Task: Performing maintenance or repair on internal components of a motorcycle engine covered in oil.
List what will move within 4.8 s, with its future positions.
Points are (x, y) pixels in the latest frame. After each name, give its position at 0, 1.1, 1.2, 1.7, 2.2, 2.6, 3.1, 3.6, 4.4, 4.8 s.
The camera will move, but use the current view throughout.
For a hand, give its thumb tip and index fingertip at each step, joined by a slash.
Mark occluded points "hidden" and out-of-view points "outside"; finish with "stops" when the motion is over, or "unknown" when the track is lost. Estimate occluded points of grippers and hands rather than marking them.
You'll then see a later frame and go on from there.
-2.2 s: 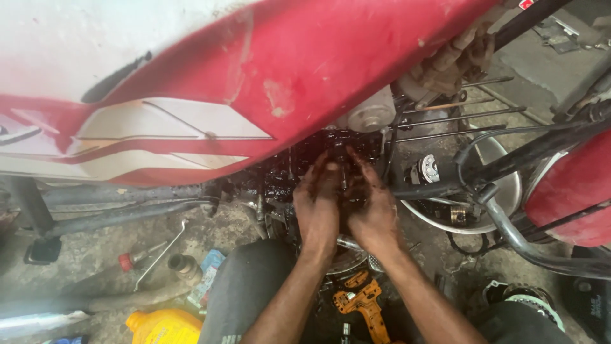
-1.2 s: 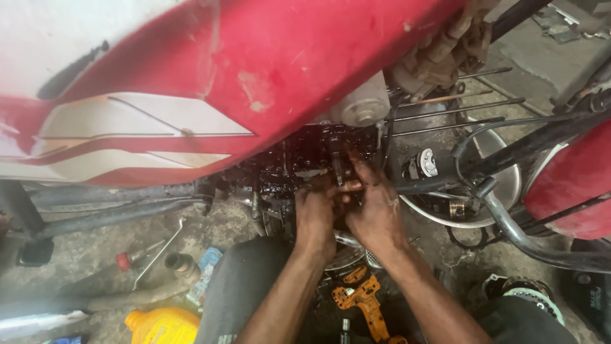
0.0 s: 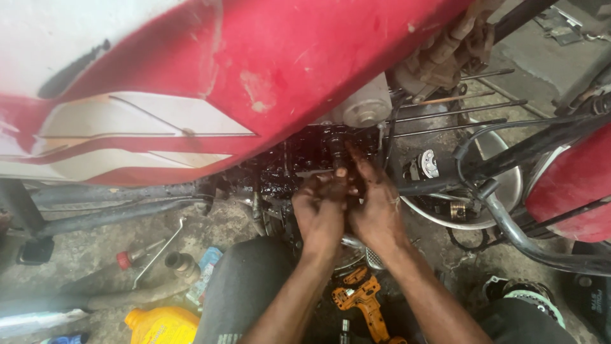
left hand: (341, 178)/(344, 182) (348, 176)/(341, 179) (349, 177)/(341, 179) (331, 187)/(349, 190) (331, 178)/(351, 186) (342, 177)/(350, 184) (337, 176)/(345, 178) (333, 179)/(344, 186) (344, 174)/(343, 176) (332, 182)/(351, 185)
right hand: (341, 185)/(340, 151) (353, 188)/(347, 143) (353, 188)/(347, 145) (350, 188)/(349, 146) (352, 189)/(349, 145) (351, 183)/(347, 143) (353, 188)/(346, 146) (351, 189)/(346, 144) (352, 185)/(346, 145) (350, 183)/(347, 148)

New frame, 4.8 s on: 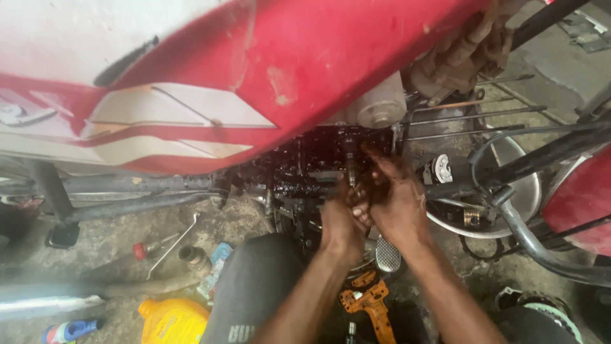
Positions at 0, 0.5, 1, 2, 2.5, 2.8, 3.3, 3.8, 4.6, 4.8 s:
left hand: (345, 183)/(365, 187) (352, 174)/(363, 178) (348, 182)/(362, 187) (342, 180)/(362, 181) (349, 178)/(359, 183) (341, 175)/(368, 182) (361, 179)/(355, 180) (346, 178)/(357, 186) (333, 173)/(369, 186) (339, 173)/(369, 185)
right hand: (363, 184)/(362, 150) (370, 192)/(363, 148) (366, 191)/(362, 150) (366, 194)/(361, 148) (368, 193)/(363, 147) (373, 196)/(362, 145) (370, 190)/(360, 148) stops

